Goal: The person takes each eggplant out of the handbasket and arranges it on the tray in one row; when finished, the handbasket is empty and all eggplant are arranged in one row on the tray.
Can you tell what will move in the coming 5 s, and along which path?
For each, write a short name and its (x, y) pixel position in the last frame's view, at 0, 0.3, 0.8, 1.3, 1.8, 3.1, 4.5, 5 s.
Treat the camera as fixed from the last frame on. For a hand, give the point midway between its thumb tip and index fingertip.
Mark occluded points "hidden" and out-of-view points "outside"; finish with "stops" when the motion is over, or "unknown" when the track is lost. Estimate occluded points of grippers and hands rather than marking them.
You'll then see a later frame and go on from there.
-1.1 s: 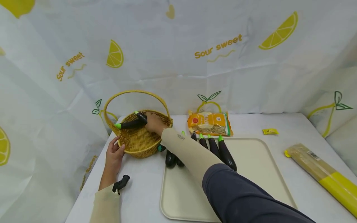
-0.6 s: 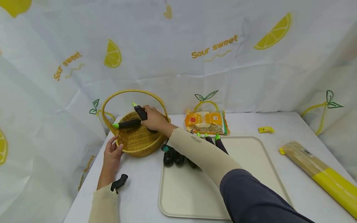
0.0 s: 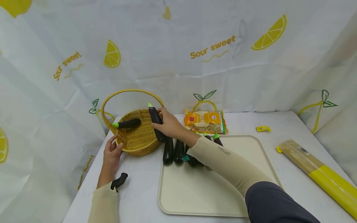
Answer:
dark eggplant with green stem: (157, 123) (170, 123) (200, 128) (225, 132) (234, 146) hidden (231, 150) (231, 150)
right hand: (158, 117) (172, 119) (202, 122) (229, 125) (238, 138) (177, 122) (131, 126) (137, 124)

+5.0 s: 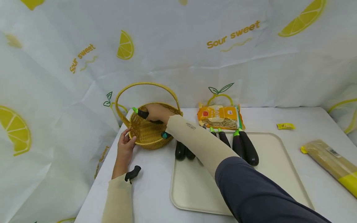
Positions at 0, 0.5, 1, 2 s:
dark eggplant with green stem: (147, 116) (158, 116) (181, 117) (248, 128)
right hand: (150, 117) (158, 114) (182, 114) (249, 121)

